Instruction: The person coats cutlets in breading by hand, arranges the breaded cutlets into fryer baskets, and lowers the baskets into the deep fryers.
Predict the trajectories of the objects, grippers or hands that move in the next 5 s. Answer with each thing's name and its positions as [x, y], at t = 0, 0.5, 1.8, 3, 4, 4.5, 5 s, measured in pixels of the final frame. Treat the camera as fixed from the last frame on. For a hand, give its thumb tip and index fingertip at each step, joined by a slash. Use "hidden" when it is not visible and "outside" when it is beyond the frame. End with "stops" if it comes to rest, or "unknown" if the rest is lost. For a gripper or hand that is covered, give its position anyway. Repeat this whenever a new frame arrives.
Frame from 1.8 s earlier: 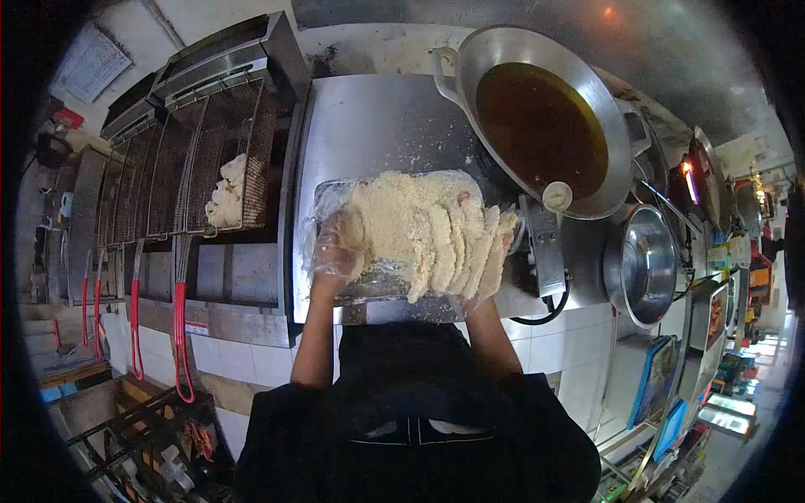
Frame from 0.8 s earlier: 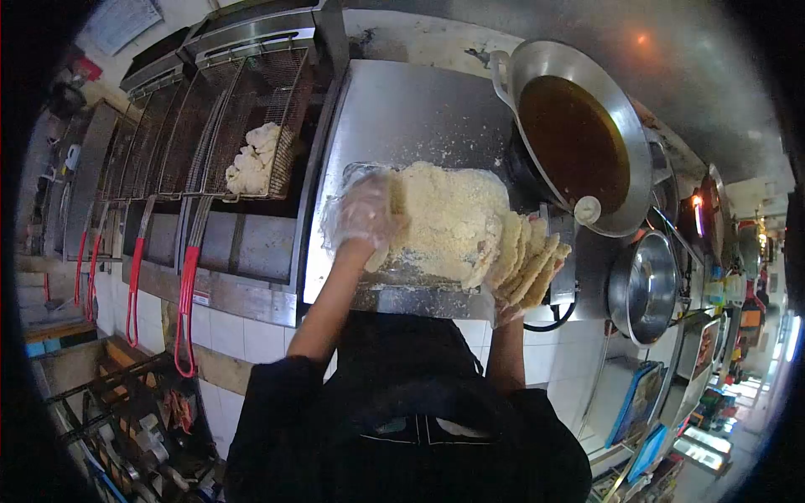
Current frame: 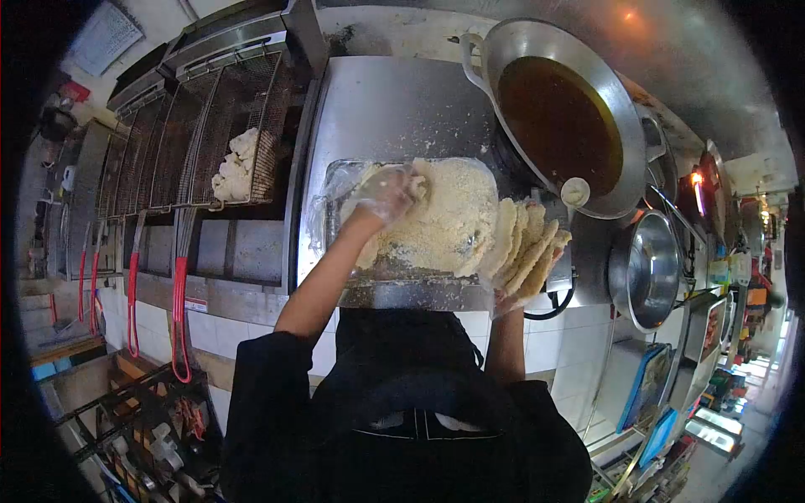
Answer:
stack of breaded cutlets: [525, 249] [524, 249] [526, 255] [481, 239] [505, 246] [503, 244] [465, 237]
left hand: [413, 200]/[410, 175] [432, 209]/[397, 177] [471, 204]/[436, 175] [457, 270]/[445, 220] [369, 222]/[340, 209] [381, 213]/[367, 195] [459, 250]/[428, 207]

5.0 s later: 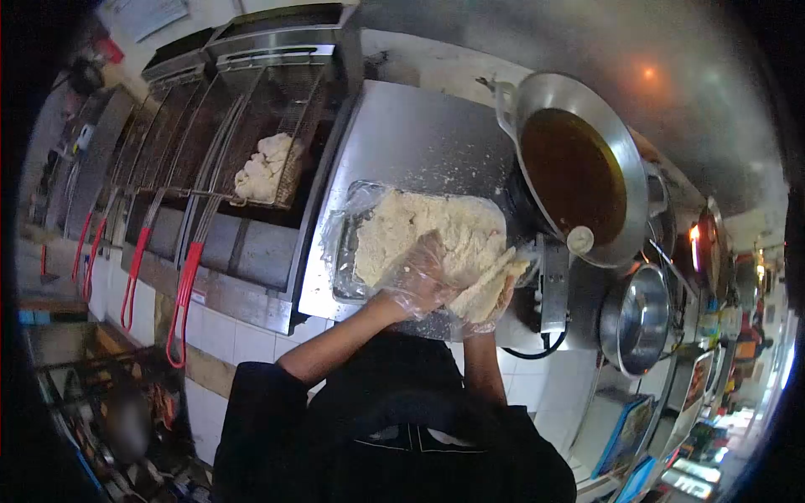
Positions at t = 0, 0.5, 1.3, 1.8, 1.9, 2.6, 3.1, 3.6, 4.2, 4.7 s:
stack of breaded cutlets: [475, 270] [384, 231] [193, 168] [211, 166] stops
stack of breaded cutlets: hidden hidden hidden hidden hidden hidden hidden [430, 252] [438, 254] [464, 249]
left hand: [470, 281]/[446, 238] [365, 270]/[319, 210] [220, 427]/[223, 416] [227, 369]/[239, 375] [240, 354]/[247, 367] [395, 254]/[371, 234] [420, 270]/[399, 240] [410, 258]/[399, 233] [416, 229]/[392, 214] [408, 217]/[378, 199]
right hand: [516, 275]/[497, 244] [429, 223]/[396, 195] [205, 175]/[197, 143] [200, 120]/[202, 102] [334, 156]/[339, 132] [472, 224]/[508, 216] [441, 254]/[458, 235] [430, 244]/[439, 223] [430, 260]/[444, 246] [449, 261]/[465, 247]

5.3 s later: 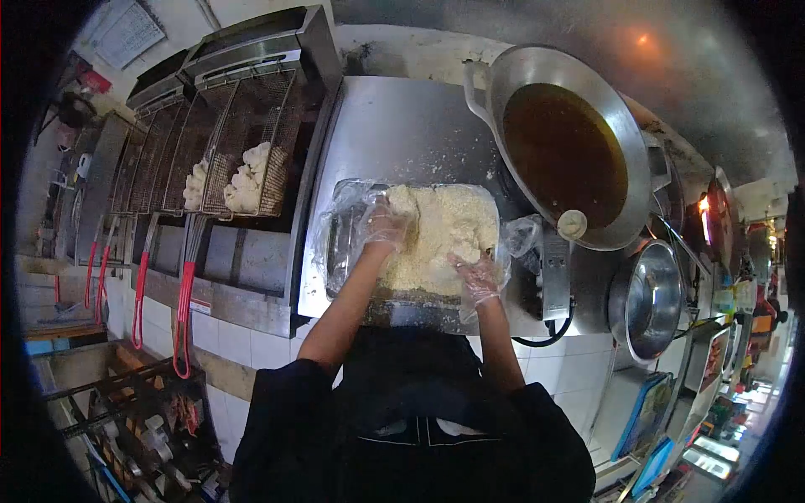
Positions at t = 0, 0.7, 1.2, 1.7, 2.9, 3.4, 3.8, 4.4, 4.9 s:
stack of breaded cutlets: [463, 244] [433, 235] [432, 248] [434, 257] [424, 260] [421, 252] [441, 260] [441, 267] [448, 261]
breaded cutlet piece: hidden hidden [412, 207] [412, 199] [208, 155] stops
left hand: [405, 215]/[392, 204] [412, 235]/[408, 208] [408, 218]/[402, 212] [413, 214]/[395, 187] [285, 132]/[282, 123] [402, 239]/[402, 231] [401, 228]/[397, 218] [437, 229]/[402, 221] [426, 213]/[415, 213]
right hand: [447, 258]/[464, 239] [427, 257]/[440, 225] [441, 248]/[442, 234] [455, 246]/[433, 235] [441, 268]/[444, 247] [417, 261]/[421, 242] [450, 249]/[456, 229] [471, 258]/[457, 244] [443, 265]/[455, 244]

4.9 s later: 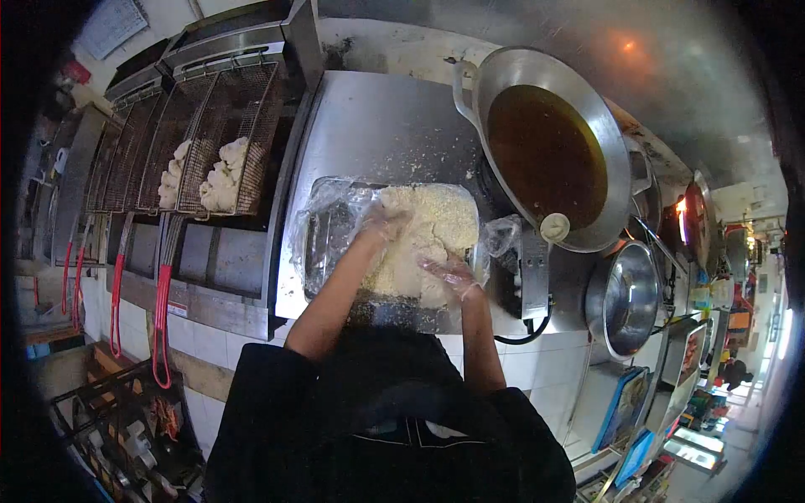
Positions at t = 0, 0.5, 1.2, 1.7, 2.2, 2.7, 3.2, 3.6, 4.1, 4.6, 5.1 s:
stack of breaded cutlets: [428, 262] [417, 255] [433, 251] [478, 263] [459, 252] [465, 258] [444, 264] [430, 252] [461, 257] [446, 258] [462, 256]
left hand: [405, 212]/[393, 212] [406, 236]/[398, 217] [426, 256]/[419, 239] [445, 222]/[398, 198] [437, 213]/[403, 197] [420, 214]/[409, 202] [369, 225]/[358, 213] [411, 238]/[404, 220] [399, 228]/[402, 211] [410, 277]/[415, 248] [354, 241]/[367, 219]
right hand: [423, 266]/[435, 244] [425, 235]/[431, 226] [455, 250]/[448, 232] [504, 261]/[490, 249] [481, 259]/[477, 244] [494, 263]/[484, 243] [466, 263]/[460, 247] [464, 242]/[450, 226] [496, 245]/[475, 222] [490, 246]/[456, 221] [507, 247]/[475, 217]

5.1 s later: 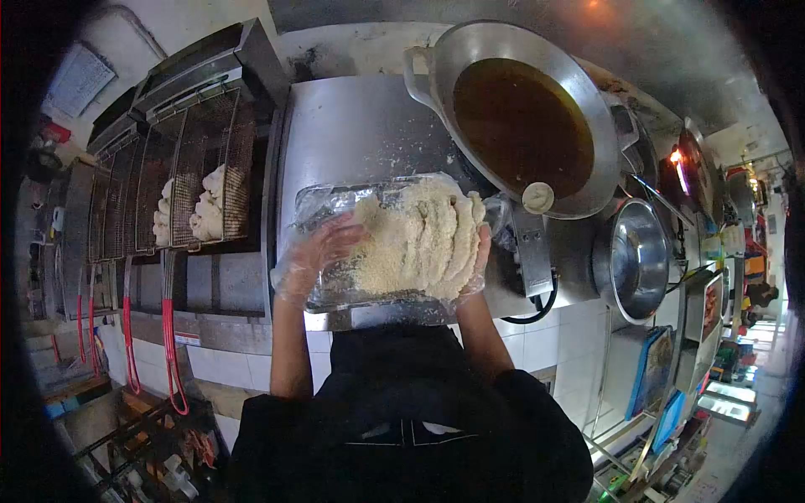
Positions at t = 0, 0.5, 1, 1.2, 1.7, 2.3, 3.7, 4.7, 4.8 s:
stack of breaded cutlets: [447, 243] [443, 245] [435, 246] [462, 250] [486, 257] [495, 259] [502, 259] [506, 262] [507, 265]
pair of breaded cutlets: hidden hidden hidden hidden [396, 200] [363, 220] [354, 230] [355, 222] [355, 222]
left hand: [332, 247]/[345, 222] [437, 297]/[407, 217] [413, 263]/[395, 220] [380, 239]/[356, 227] [410, 207]/[378, 199] [450, 214]/[412, 186] [376, 217]/[379, 200] [453, 216]/[434, 193] [442, 209]/[432, 194]
right hand: [490, 227]/[454, 201] [497, 227]/[461, 197] [477, 228]/[449, 211] [499, 237]/[478, 213] [519, 253]/[502, 230] [531, 254]/[513, 229] [538, 256]/[521, 233] [543, 263]/[528, 239] [544, 265]/[529, 241]

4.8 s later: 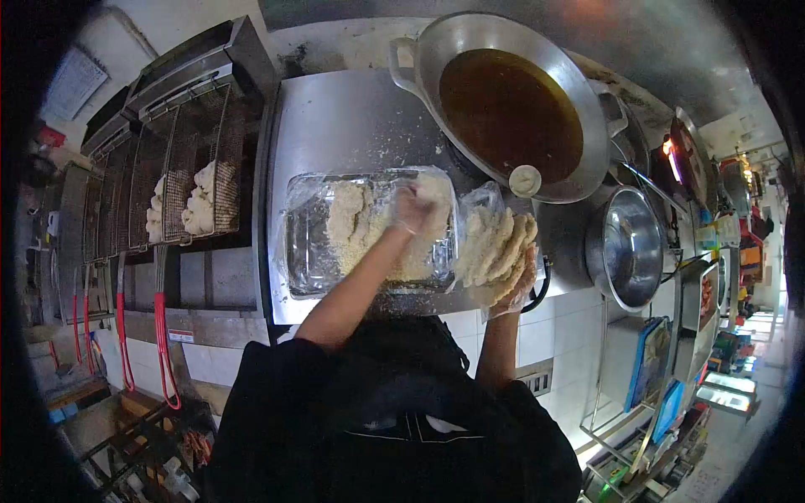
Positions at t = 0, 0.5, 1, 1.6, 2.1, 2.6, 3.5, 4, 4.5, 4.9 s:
stack of breaded cutlets: [498, 251] [496, 250] [479, 256] [462, 244] [477, 262] [460, 249] [80, 248] [119, 234] [126, 229] [126, 229]
small breaded cutlet: [428, 195] [408, 216] [386, 218] [219, 124] [214, 148] stops
pair of breaded cutlets: [346, 211] [346, 211] [346, 211] [346, 211] [357, 207] [382, 204] [73, 409] hidden [84, 200] [81, 241]
plastic-lined metal breading tray: [370, 233] [365, 242] [359, 244] stops
left hand: [432, 199]/[422, 184] [400, 230]/[396, 201] [373, 227]/[365, 218] [232, 150]/[223, 149] [370, 231]/[358, 216] [385, 206]/[378, 194] [68, 407]/[66, 390] unknown
right hand: [535, 250]/[519, 227] [531, 244]/[513, 221] [480, 261]/[497, 229] [490, 246]/[479, 223] [510, 262]/[496, 235] [483, 255]/[471, 228] [67, 267]/[69, 246] [115, 246]/[115, 231] [68, 268]/[68, 247] [331, 403]/[338, 388]

